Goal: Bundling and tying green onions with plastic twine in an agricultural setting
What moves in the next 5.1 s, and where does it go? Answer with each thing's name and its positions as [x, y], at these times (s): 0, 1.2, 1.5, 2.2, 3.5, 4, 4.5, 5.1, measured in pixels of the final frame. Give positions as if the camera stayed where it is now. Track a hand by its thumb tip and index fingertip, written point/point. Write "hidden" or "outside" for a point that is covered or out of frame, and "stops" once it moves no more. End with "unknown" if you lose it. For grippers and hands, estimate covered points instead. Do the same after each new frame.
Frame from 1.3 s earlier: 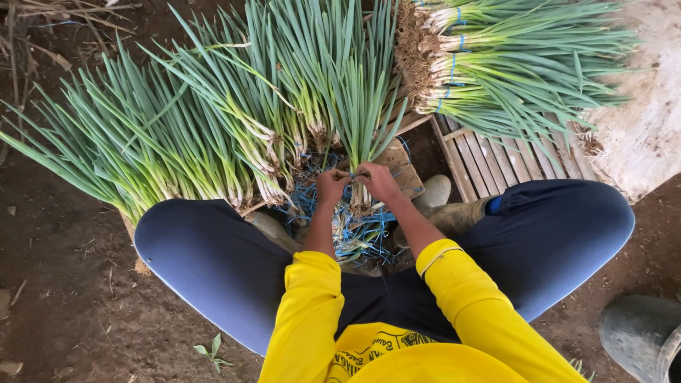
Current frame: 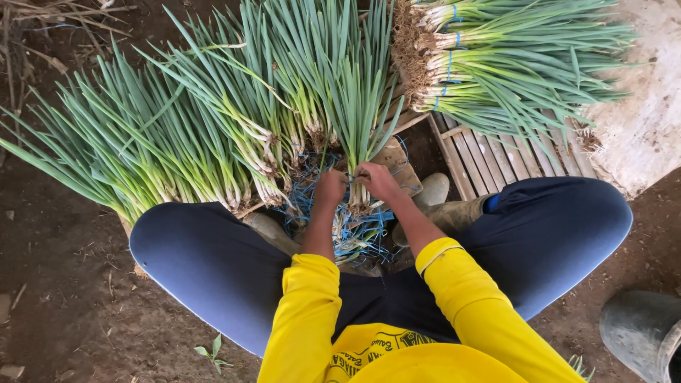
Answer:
left hand: [342, 180]/[346, 181] [348, 179]/[344, 184] [343, 181]/[345, 175] [342, 178]/[343, 177] [347, 175]/[351, 167] [349, 177]/[353, 174] stops

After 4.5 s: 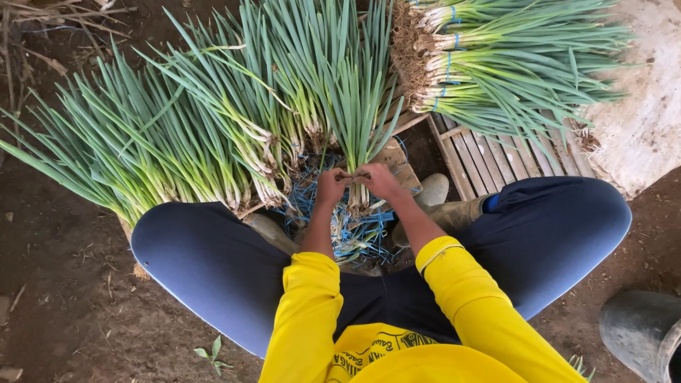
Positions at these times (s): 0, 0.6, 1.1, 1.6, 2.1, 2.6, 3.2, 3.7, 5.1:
right hand: [354, 177]/[354, 174] [355, 171]/[356, 168] [358, 181]/[355, 170] [356, 182]/[355, 174] [357, 182]/[357, 178] [352, 182]/[357, 174] [354, 182]/[355, 176] [355, 183]/[356, 177] [365, 170]/[367, 172]

